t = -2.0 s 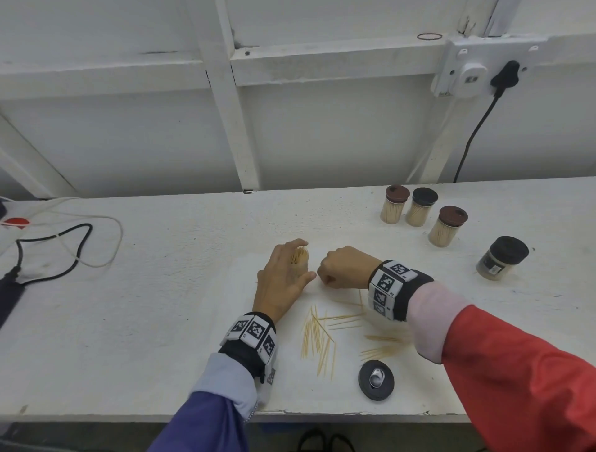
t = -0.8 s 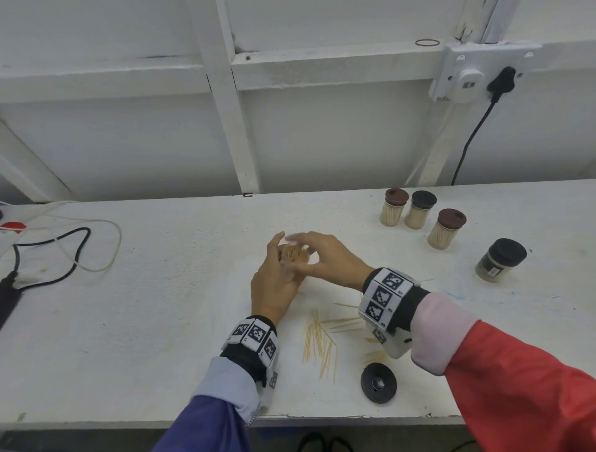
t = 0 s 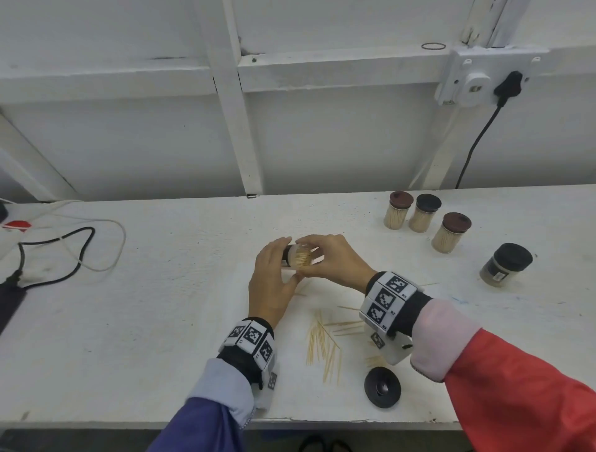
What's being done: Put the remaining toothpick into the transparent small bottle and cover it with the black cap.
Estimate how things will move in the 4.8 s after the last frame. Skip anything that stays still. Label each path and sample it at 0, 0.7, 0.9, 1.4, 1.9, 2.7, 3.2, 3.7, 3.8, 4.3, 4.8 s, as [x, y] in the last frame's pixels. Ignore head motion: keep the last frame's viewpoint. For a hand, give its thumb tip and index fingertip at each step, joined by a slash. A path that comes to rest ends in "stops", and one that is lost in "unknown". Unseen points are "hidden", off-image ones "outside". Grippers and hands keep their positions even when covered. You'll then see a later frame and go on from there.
small transparent toothpick bottle: [296, 255] [268, 260] [272, 261] [275, 264] [235, 261] [244, 265] [249, 267] [252, 269] [256, 269] [287, 268] [290, 264]
wooden toothpick: hidden [285, 295] [288, 297] [280, 256] hidden hidden hidden hidden hidden hidden hidden
wooden toothpick: hidden hidden [261, 307] [261, 307] [261, 307] [261, 307] [266, 292] [271, 278] [268, 260] hidden hidden
left hand: [303, 270]/[290, 242] [280, 269]/[270, 254] [283, 270]/[271, 255] [284, 275]/[275, 255] [250, 266]/[236, 255] [258, 274]/[244, 259] [262, 276]/[249, 260] [267, 280]/[255, 260] [271, 281]/[259, 260] [305, 281]/[293, 261] [306, 275]/[293, 257]
right hand: [296, 272]/[296, 243] [305, 280]/[303, 284] [303, 291]/[305, 290] [292, 243]/[291, 248] [270, 284]/[279, 270] [277, 286]/[272, 288] [282, 298]/[280, 297] [285, 283]/[276, 282] [281, 264]/[267, 250] [284, 248]/[280, 243] [341, 337]/[304, 319]

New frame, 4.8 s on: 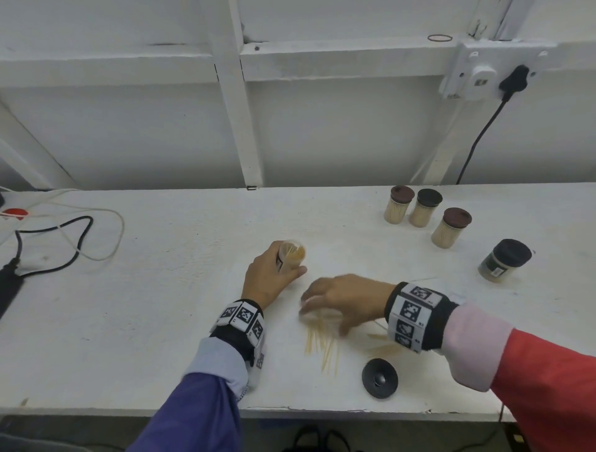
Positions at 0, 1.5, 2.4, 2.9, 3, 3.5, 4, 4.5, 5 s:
small transparent toothpick bottle: [290, 256] [306, 266] [307, 266] [304, 265] [304, 265] [303, 263] [299, 262] [306, 260] [308, 264]
bunch of toothpicks: [318, 336] [330, 290] [314, 255] [313, 256] [312, 255] [304, 249] hidden hidden hidden
bunch of toothpicks: hidden [354, 316] [354, 316] [354, 316] [354, 316] [354, 316] [354, 316] [354, 316] [343, 310]
left hand: [305, 267]/[293, 249] [319, 281]/[309, 259] [322, 279]/[310, 258] [320, 276]/[309, 253] [321, 275]/[309, 253] [321, 270]/[305, 252] [317, 265]/[301, 253] [323, 268]/[304, 251] [326, 273]/[308, 252]
right hand: [340, 330]/[303, 311] [336, 289]/[338, 291] [313, 259]/[315, 252] [316, 258]/[315, 251] [315, 255]/[311, 245] [301, 250]/[295, 248] [298, 251]/[287, 240] [353, 325]/[343, 297] [357, 301]/[357, 305]

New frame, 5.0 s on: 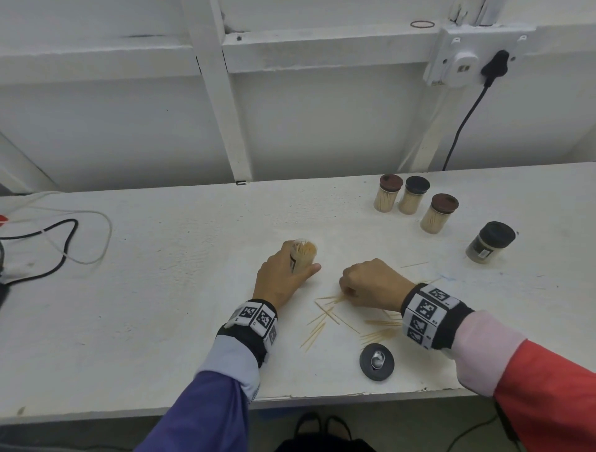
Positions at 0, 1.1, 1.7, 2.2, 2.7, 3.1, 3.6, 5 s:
bunch of toothpicks: [339, 298] [308, 244] hidden hidden hidden hidden hidden hidden
few toothpicks: hidden [337, 280] [337, 280] [337, 280] [335, 292] [351, 273] [306, 251] hidden
right hand: [352, 290]/[352, 293] [315, 247]/[304, 247] [308, 239]/[305, 233] [340, 292]/[327, 262] [349, 283]/[348, 287] [345, 281]/[348, 278] [316, 240]/[313, 244] [305, 234]/[296, 215]

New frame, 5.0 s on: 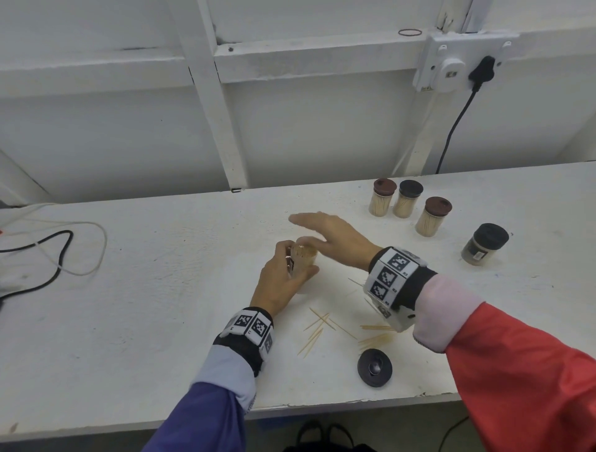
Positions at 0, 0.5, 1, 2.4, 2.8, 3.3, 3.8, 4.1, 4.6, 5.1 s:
small transparent toothpick bottle: [301, 258] [300, 258] [301, 260] [308, 267] [313, 268] [311, 269] [310, 270] [311, 269] [309, 269] [302, 267]
bunch of toothpicks: [376, 339] [376, 339] [376, 339] [356, 302] [347, 263] [317, 261] [315, 259] [315, 258] hidden hidden
left hand: [319, 266]/[298, 247] [314, 266]/[293, 246] [314, 269]/[293, 249] [322, 280]/[305, 255] [326, 284]/[311, 257] [325, 282]/[311, 257] [324, 282]/[309, 255] [324, 282]/[309, 255] [323, 281]/[309, 257] [318, 276]/[303, 253]
right hand: [299, 240]/[291, 221] [349, 289]/[352, 253] [386, 345]/[364, 305] [370, 291]/[371, 297] [356, 264]/[358, 271] [324, 248]/[329, 255] [319, 261]/[317, 257] [321, 258]/[315, 255] [317, 258]/[307, 261] [312, 289]/[299, 251]

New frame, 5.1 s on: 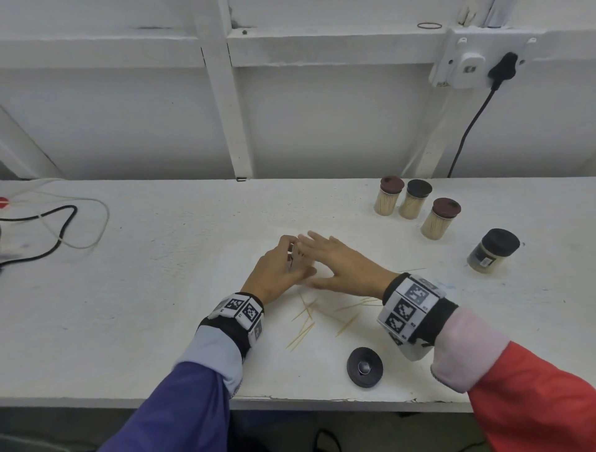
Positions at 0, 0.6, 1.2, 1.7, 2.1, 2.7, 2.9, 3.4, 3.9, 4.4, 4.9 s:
few toothpicks: hidden hidden [305, 328] [303, 325] [318, 244] [304, 242] hidden hidden hidden hidden hidden
left hand: [314, 269]/[301, 244] [304, 261]/[287, 238] [305, 262]/[287, 239] [306, 262]/[288, 240] [311, 266]/[295, 241] [314, 273]/[301, 245] [313, 274]/[302, 238] [311, 266]/[314, 235] [311, 270]/[304, 231] stops
right hand: [307, 280]/[296, 241] [315, 332]/[291, 309] [313, 319]/[306, 318] [316, 321]/[318, 315] [328, 243]/[330, 246] [312, 239]/[302, 239] [331, 238]/[322, 229] [369, 304]/[362, 298] [371, 301]/[372, 297] [337, 256]/[329, 250] [300, 250]/[301, 247]

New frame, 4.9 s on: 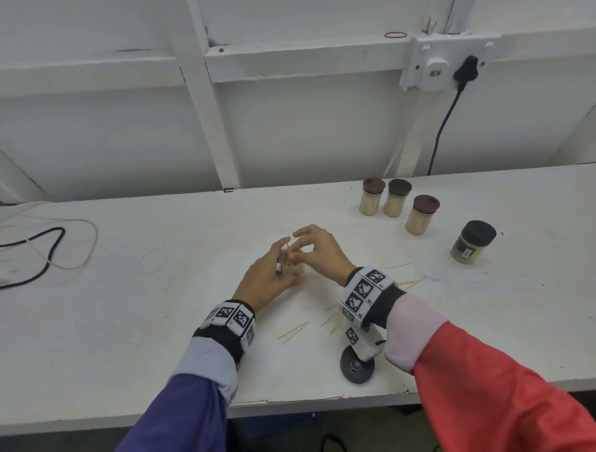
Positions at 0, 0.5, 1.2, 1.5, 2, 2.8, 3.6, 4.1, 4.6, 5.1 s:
few toothpicks: hidden hidden [383, 291] [384, 293] [377, 292] [318, 259] [297, 252] hidden hidden hidden
few toothpicks: [340, 322] [340, 322] [340, 322] [340, 322] [340, 322] [340, 322] [340, 322] [340, 322] [340, 322] [328, 310]
left hand: [302, 275]/[290, 239] [302, 274]/[298, 230] [301, 274]/[300, 240] [300, 271]/[295, 235] [298, 272]/[292, 235] [301, 282]/[299, 250] [303, 282]/[295, 252] [306, 267]/[300, 234] [302, 263]/[302, 251] [302, 266]/[296, 243]
right hand: [289, 255]/[290, 251] [382, 286]/[378, 256] [401, 296]/[395, 291] [401, 293]/[399, 292] [395, 289]/[394, 292] [332, 252]/[331, 257] [300, 250]/[293, 249] [310, 234]/[307, 230] [346, 319]/[332, 303] [344, 304]/[343, 303]

